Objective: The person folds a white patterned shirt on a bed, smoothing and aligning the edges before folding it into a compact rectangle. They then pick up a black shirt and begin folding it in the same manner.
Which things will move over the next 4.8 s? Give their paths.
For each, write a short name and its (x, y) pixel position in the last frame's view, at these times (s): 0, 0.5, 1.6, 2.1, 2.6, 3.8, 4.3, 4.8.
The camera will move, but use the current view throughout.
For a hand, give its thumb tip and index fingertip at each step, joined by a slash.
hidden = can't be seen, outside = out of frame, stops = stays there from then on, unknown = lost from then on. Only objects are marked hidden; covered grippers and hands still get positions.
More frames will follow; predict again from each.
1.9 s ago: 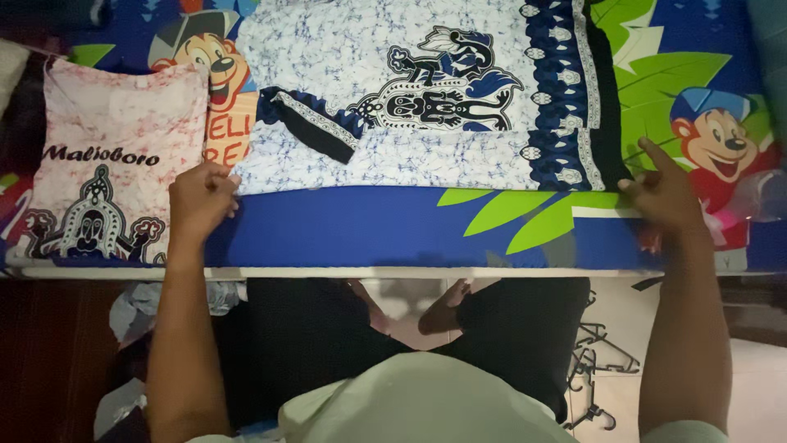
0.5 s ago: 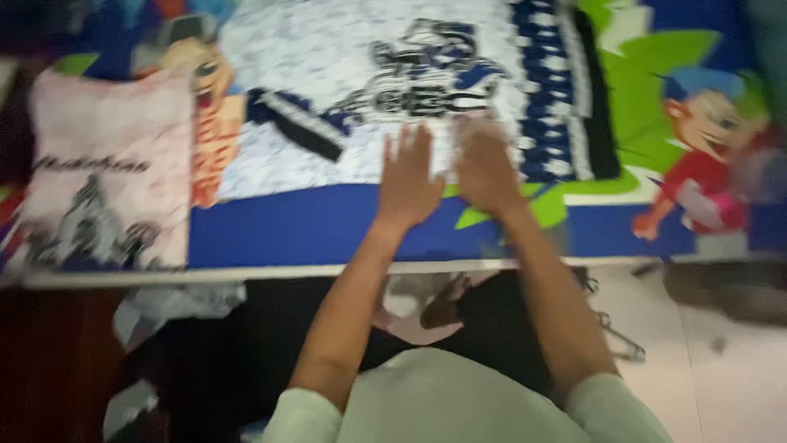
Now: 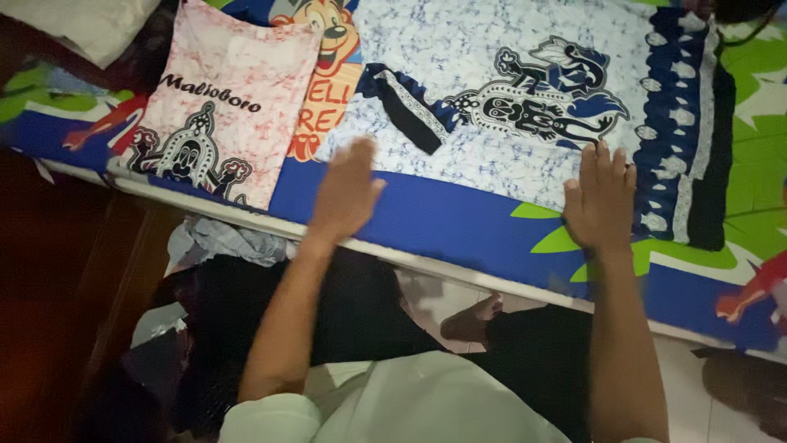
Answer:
left hand: (383, 184)/(369, 140) (454, 174)/(457, 142) (491, 178)/(483, 131) (489, 174)/(483, 129) (379, 167)/(355, 131) (470, 180)/(471, 191) (416, 165)/(417, 175) (357, 147)/(362, 156)
right hand: (570, 184)/(590, 146) (493, 175)/(516, 137) (637, 196)/(664, 169) (501, 200)/(520, 159) (637, 204)/(687, 182) (656, 229)/(644, 243) (640, 220)/(635, 227) (681, 222)/(669, 232)

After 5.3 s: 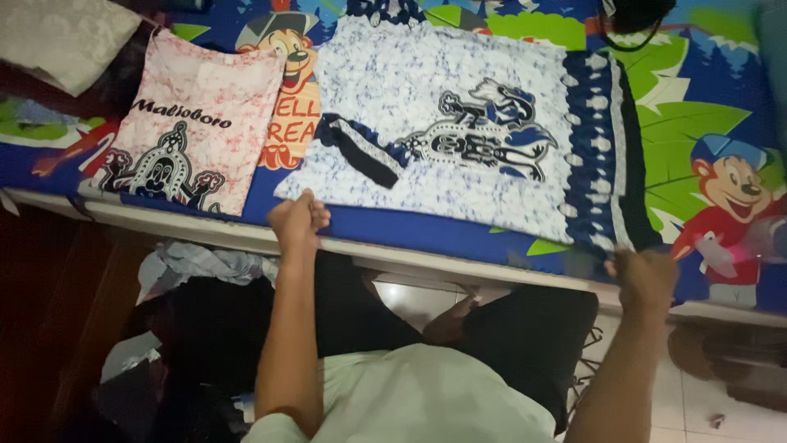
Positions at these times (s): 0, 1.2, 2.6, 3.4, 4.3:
white and navy patterned shirt: (477, 135) (451, 171) (442, 153) (439, 158) (452, 166)
left hand: (308, 191)/(312, 200) (345, 166)/(326, 164) (339, 187)/(323, 153) (336, 197)/(320, 166) (357, 191)/(338, 156)
right hand: (620, 249)/(622, 260) (385, 208)/(382, 196) (343, 218)/(363, 176) (325, 216)/(330, 175) (368, 207)/(385, 170)

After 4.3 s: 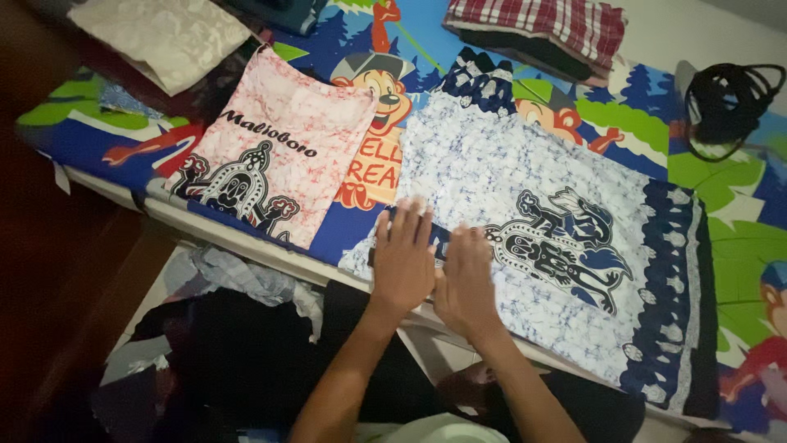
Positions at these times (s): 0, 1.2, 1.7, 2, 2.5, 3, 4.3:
white and navy patterned shirt: (541, 246) (549, 233) (540, 246) (541, 240) (525, 246) (532, 243) (549, 240)
left hand: (433, 247)/(423, 207) (408, 122)/(405, 123) (451, 148)/(455, 135) (512, 190)/(505, 151) (517, 141)/(528, 131) (520, 132)/(525, 125) (475, 156)/(472, 122)
right hand: (440, 264)/(464, 229) (516, 180)/(542, 153) (509, 184)/(532, 157) (560, 216)/(574, 186) (686, 195)/(689, 184) (699, 184)/(711, 198) (558, 184)/(581, 164)

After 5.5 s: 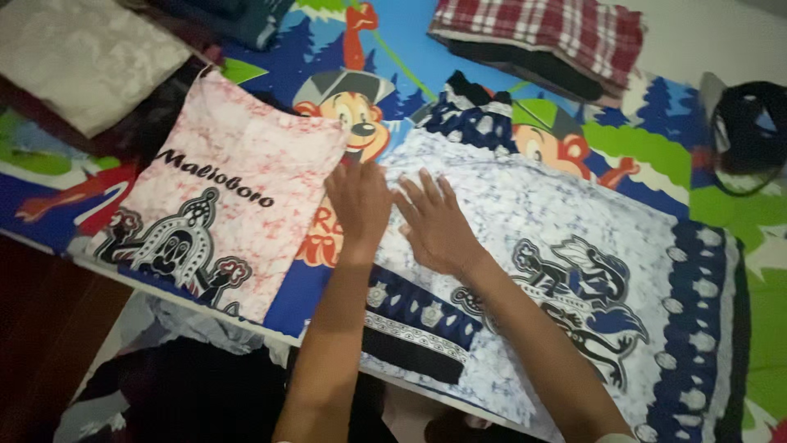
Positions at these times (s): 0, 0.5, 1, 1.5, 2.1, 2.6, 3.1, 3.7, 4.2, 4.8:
white and navy patterned shirt: (547, 295) (557, 325) (533, 316) (545, 334) (545, 355) (534, 350) (533, 342) (549, 353) (540, 350) (538, 353)
left hand: (383, 168)/(374, 168) (415, 165)/(397, 153) (413, 164)/(404, 159) (395, 203)/(389, 197) (451, 265)/(463, 237) (508, 326)/(508, 323) (414, 221)/(401, 196) (379, 270)/(392, 265) (471, 321)/(469, 302) (479, 307)/(479, 298)
right hand: (408, 229)/(401, 194) (644, 242)/(654, 224) (710, 280)/(725, 283) (718, 373)/(728, 371) (722, 423)/(730, 411) (724, 431)/(729, 419) (680, 397)/(702, 383) (475, 299)/(470, 273) (625, 395)/(636, 375) (698, 414)/(713, 399)

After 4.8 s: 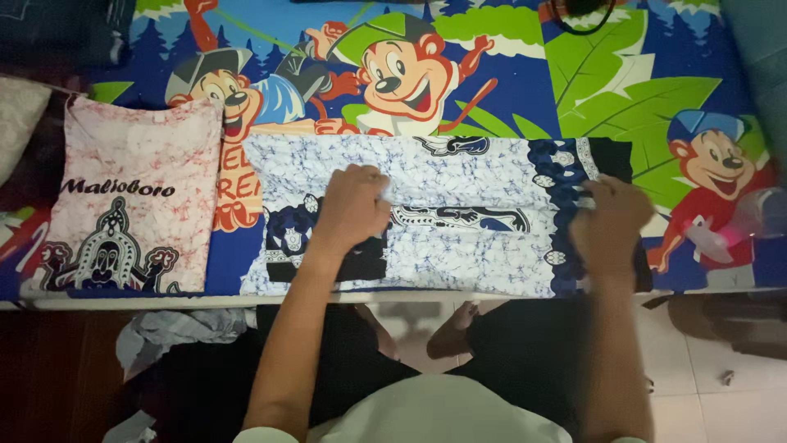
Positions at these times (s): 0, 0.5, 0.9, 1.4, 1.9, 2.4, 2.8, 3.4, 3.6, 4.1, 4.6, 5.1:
white and navy patterned shirt: (443, 217) (436, 211) (436, 213) (440, 210) (457, 206) (464, 205) (464, 212) (459, 206) (450, 206) (439, 194) (435, 202) (449, 212)
left hand: (378, 200)/(378, 194) (413, 178)/(408, 138) (441, 185)/(438, 159) (570, 188)/(562, 146) (563, 188)/(562, 143) (573, 202)/(580, 149) (496, 181)/(485, 141) (422, 167)/(404, 130) (402, 170)/(396, 132) (307, 143)/(287, 113) (321, 246)/(301, 215) (329, 260)/(313, 230)
right hand: (581, 205)/(585, 187) (441, 176)/(451, 147) (574, 147)/(597, 136) (591, 156)/(603, 135) (585, 147)/(617, 123) (550, 160)/(563, 129) (540, 167)/(567, 133) (473, 159)/(490, 131) (398, 167)/(392, 136) (396, 162)/(396, 125) (377, 220)/(371, 186) (334, 234)/(334, 223)

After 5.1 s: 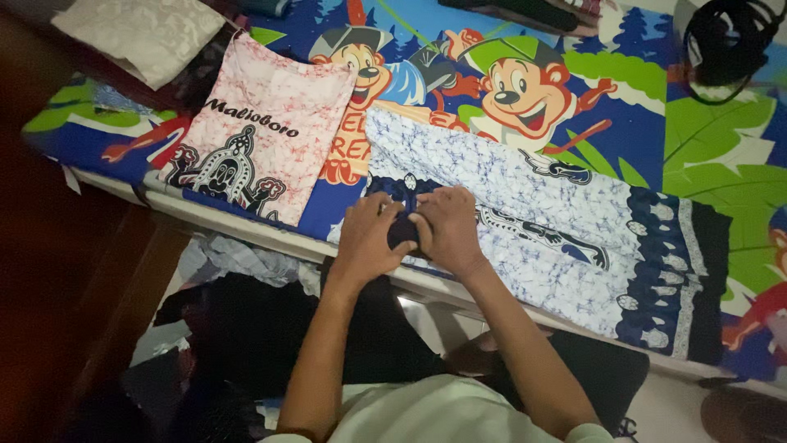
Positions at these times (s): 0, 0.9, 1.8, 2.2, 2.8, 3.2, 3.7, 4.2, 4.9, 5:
left hand: (403, 239)/(398, 207) (382, 197)/(380, 191) (362, 231)/(372, 212) (355, 243)/(368, 229) (398, 117)/(398, 110) (398, 134)/(391, 130) (420, 167)/(414, 130) (410, 164)/(404, 130) (417, 163)/(405, 136) (452, 182)/(444, 148)
right hand: (413, 218)/(417, 207) (432, 210)/(441, 209) (463, 237)/(459, 225) (462, 260)/(455, 243) (481, 163)/(484, 159) (467, 172)/(481, 149) (407, 185)/(425, 154) (401, 179)/(414, 145) (447, 185)/(464, 157) (470, 186)/(484, 155)

